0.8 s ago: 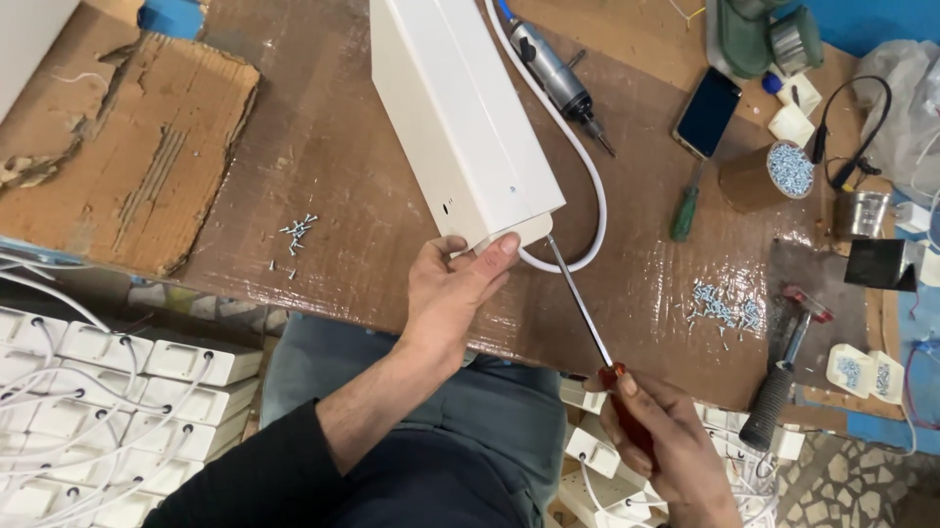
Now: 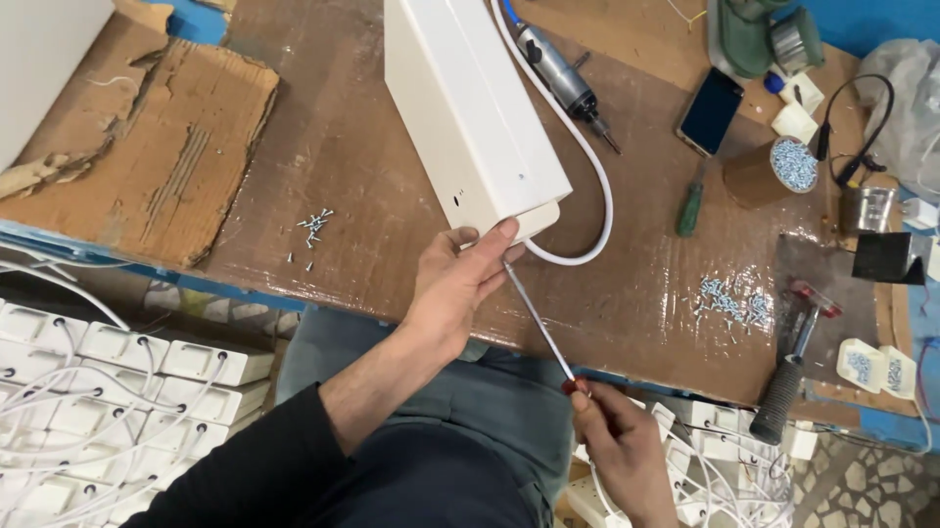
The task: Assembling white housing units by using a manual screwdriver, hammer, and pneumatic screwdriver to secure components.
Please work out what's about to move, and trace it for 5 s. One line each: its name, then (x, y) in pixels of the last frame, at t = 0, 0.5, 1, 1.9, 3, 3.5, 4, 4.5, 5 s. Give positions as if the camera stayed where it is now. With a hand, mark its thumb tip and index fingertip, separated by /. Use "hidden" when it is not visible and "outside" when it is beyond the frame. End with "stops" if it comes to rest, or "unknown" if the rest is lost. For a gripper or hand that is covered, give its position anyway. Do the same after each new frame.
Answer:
red-handled screwdriver: (564, 368) (548, 347) (553, 340) (547, 359) (549, 374) (574, 374) (537, 391) (582, 377) (570, 397)
white housing unit with cable: (473, 114) (471, 106) (462, 106) (473, 118) (496, 146) (501, 157) (507, 170) (513, 185) (505, 158)
left hand: (503, 227)/(485, 228) (510, 231)/(487, 233) (508, 223)/(483, 231) (517, 281)/(519, 287) (534, 22)/(501, 9) unknown
right hand: (581, 399)/(572, 392) (548, 383)/(564, 368) (551, 373)/(566, 353) (555, 412)/(577, 384) (570, 404)/(566, 397) (600, 399)/(603, 398) (570, 424)/(550, 435) (599, 429)/(601, 417) (594, 413)/(570, 429)

